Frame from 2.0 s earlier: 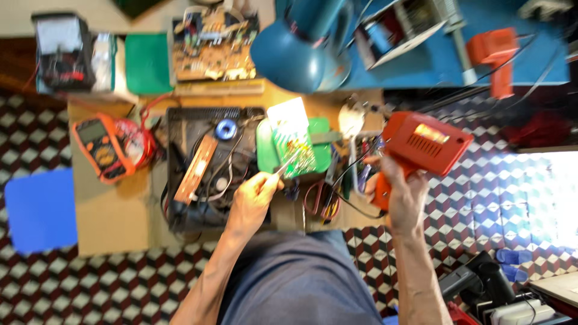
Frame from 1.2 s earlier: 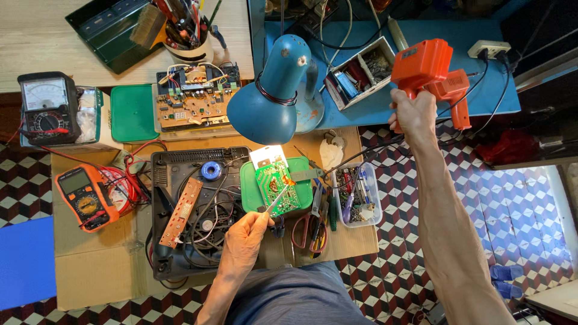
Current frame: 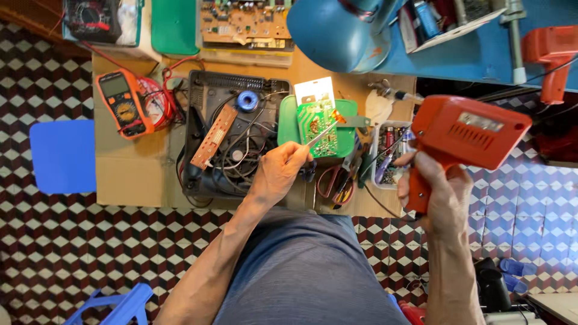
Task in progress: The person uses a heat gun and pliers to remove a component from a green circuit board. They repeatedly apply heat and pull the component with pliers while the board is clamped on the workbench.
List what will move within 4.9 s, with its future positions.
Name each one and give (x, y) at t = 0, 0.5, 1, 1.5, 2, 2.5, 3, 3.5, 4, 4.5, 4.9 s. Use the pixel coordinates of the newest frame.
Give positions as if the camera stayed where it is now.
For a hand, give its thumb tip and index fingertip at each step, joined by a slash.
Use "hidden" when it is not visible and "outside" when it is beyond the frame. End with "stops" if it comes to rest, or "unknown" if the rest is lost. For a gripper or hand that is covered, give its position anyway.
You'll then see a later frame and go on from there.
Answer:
orange soldering gun: (462, 137) (410, 147) (405, 147) (406, 149) (417, 158) (419, 164) (424, 169) (423, 171) (424, 172) stops
metal tweezers: (320, 136) (312, 130) (310, 133) (310, 135) (316, 141) (319, 145) (321, 149) stops
small brown circuit board piece: (339, 117) (339, 117) (339, 117) (339, 117) (339, 117) (339, 117) (339, 117) (339, 117) (339, 117) (341, 129) (338, 128)
left hand: (304, 148)/(306, 159) (297, 143)/(301, 155) (296, 146)/(300, 158) (295, 149)/(298, 160) (300, 156)/(303, 168) (302, 160)/(308, 173) (305, 164)/(310, 177) stops
right hand: (424, 156)/(418, 147) (380, 165)/(372, 158) (376, 165)/(367, 160) (376, 168)/(368, 161) (387, 175)/(378, 168) (388, 180)/(378, 172) (392, 186)/(382, 178) (396, 188)/(383, 181) stops

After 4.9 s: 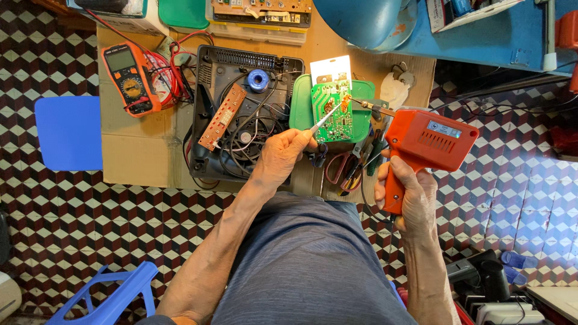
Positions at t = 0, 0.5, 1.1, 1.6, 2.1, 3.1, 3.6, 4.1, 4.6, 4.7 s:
orange soldering gun: (426, 145) (425, 144) (428, 146) (425, 146) (451, 161) (428, 173) (420, 162) (427, 165) stops
metal tweezers: (325, 118) (323, 117) (326, 119) (326, 121) (326, 128) (329, 141) (332, 149) (325, 151) (323, 148) (322, 146)
small brown circuit board piece: (345, 104) (343, 102) (346, 103) (346, 104) (348, 113) (365, 129) (376, 137) (369, 138) (368, 135) (367, 133)
yellow utility knife: (351, 179) (351, 179) (351, 179) (351, 179) (351, 179) (351, 179) (351, 179) (351, 182) (358, 172) (358, 167)
left hand: (308, 134)/(315, 148) (307, 133)/(314, 147) (309, 133)/(315, 149) (309, 136)/(316, 149) (309, 142)/(313, 157) (309, 154)/(312, 169) (313, 163)/(315, 177) (304, 167)/(307, 181) (303, 162)/(305, 176) (300, 161)/(304, 175)
right hand: (397, 160)/(386, 154) (397, 159)/(385, 153) (399, 161)/(388, 154) (397, 159)/(386, 154) (415, 170)/(408, 162) (416, 189)/(435, 187) (405, 176)/(427, 175) (343, 187)/(351, 179) (348, 185)/(351, 182) (343, 180)/(355, 177)

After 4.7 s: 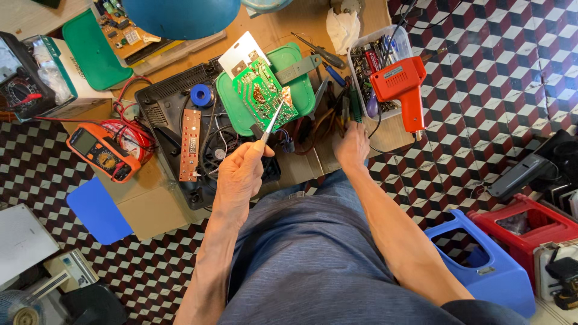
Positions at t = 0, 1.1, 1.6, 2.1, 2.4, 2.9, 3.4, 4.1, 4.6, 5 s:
orange soldering gun: (400, 83) (400, 83) (400, 83) (400, 83) (400, 83) (400, 83) (398, 84) (390, 77) (385, 77) (385, 73)
metal tweezers: (272, 123) (276, 126) (279, 132) (270, 111) (266, 120) (281, 113) (297, 105) (286, 111) (290, 114) (320, 136)
red and black handled pliers: hidden hidden hidden (351, 106) (378, 112) (444, 129) hidden hidden hidden (442, 126)
small brown circuit board piece: (286, 96) (292, 99) (295, 105) (281, 86) (275, 93) hidden hidden hidden hidden hidden
yellow utility knife: (345, 116) (335, 143) (341, 147) stops
left hand: (257, 146)/(270, 156) (263, 146)/(274, 157) (265, 152)/(276, 164) (259, 136)/(272, 145) (253, 144)/(268, 152) (268, 136)/(281, 147) (282, 129)/(293, 141) (272, 134)/(285, 145) (275, 136)/(288, 147) (301, 155)/(314, 169)
right hand: (337, 134)/(348, 126) (330, 136)/(332, 128) (348, 129)/(359, 124) (359, 127)/(365, 128) (345, 106)/(352, 102) (450, 118)/(444, 110) (400, 129)/(421, 109) (405, 118)/(423, 90) (389, 122)/(414, 104) (428, 130)/(431, 109)

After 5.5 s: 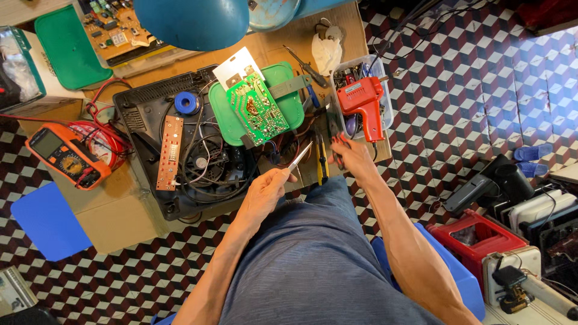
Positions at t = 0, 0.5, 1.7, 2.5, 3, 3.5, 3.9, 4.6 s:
metal tweezers: (299, 157) (292, 155) (286, 155) (295, 170) hidden hidden hidden hidden
red and black handled pliers: (338, 144) (333, 139) (328, 132) (326, 133) (364, 167) (397, 156) (398, 151) (371, 130)
left hand: (285, 171)/(293, 184) (279, 169)/(289, 183) (274, 170)/(284, 183) (295, 170)/(290, 168) (320, 106)/(314, 98) (315, 103)/(304, 101) (317, 101)/(312, 95) (329, 108)/(321, 109)
right hand: (334, 147)/(331, 152) (330, 147)/(330, 153) (327, 125)/(326, 132) (328, 126)/(330, 133) (361, 168)/(355, 178) (397, 158)/(387, 167) (399, 154)/(389, 162) (376, 139)/(372, 146)

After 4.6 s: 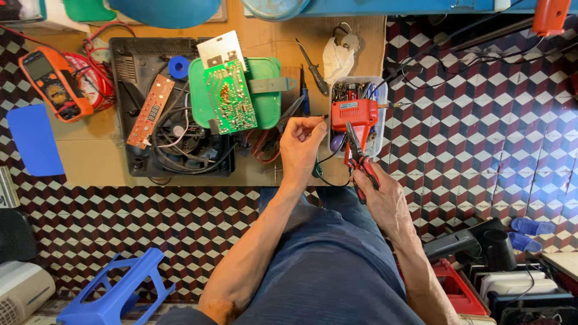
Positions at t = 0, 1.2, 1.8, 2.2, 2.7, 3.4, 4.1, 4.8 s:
orange soldering gun: (355, 116) (355, 116) (355, 116) (355, 116) (371, 107) outside outside outside
red and black handled pliers: (358, 160) (294, 113) (301, 127) (298, 134) (223, 140) (253, 126) (247, 119) (207, 120)
small brown circuit board piece: hidden (257, 84) (283, 88) (273, 85) (211, 91) (265, 74) (259, 67) (213, 73)
left hand: (322, 125)/(316, 123) (246, 84)/(254, 66) (313, 142)/(321, 137) (307, 145)/(312, 131) (230, 153)/(240, 149) (256, 139)/(260, 145) (250, 132)/(255, 138) (212, 134)/(216, 138)
right hand: (358, 171)/(354, 176) (295, 134)/(299, 108) (307, 159)/(328, 114) (344, 159)/(360, 139) (360, 129)/(388, 120) outside outside (490, 3)/outside

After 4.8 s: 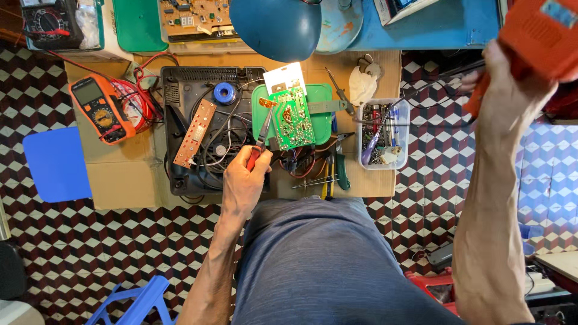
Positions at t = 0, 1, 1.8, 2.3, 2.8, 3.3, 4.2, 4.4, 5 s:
orange soldering gun: (537, 41) (448, 151) (440, 182) (438, 136) (417, 104) stops
red and black handled pliers: (260, 143) (343, 141) (305, 72) (311, 87) (317, 84) stops
small brown circuit board piece: (267, 103) (354, 112) hidden hidden hidden hidden hidden hidden hidden
left hand: (266, 154)/(266, 158) (347, 147)/(342, 147) (315, 57)/(316, 66) (328, 76)/(329, 78) (337, 80)/(334, 86) stops
right hand: (493, 55)/(499, 47) (419, 160)/(421, 154) (421, 195)/(431, 189) (412, 150)/(411, 146) (393, 121)/(393, 118) stops

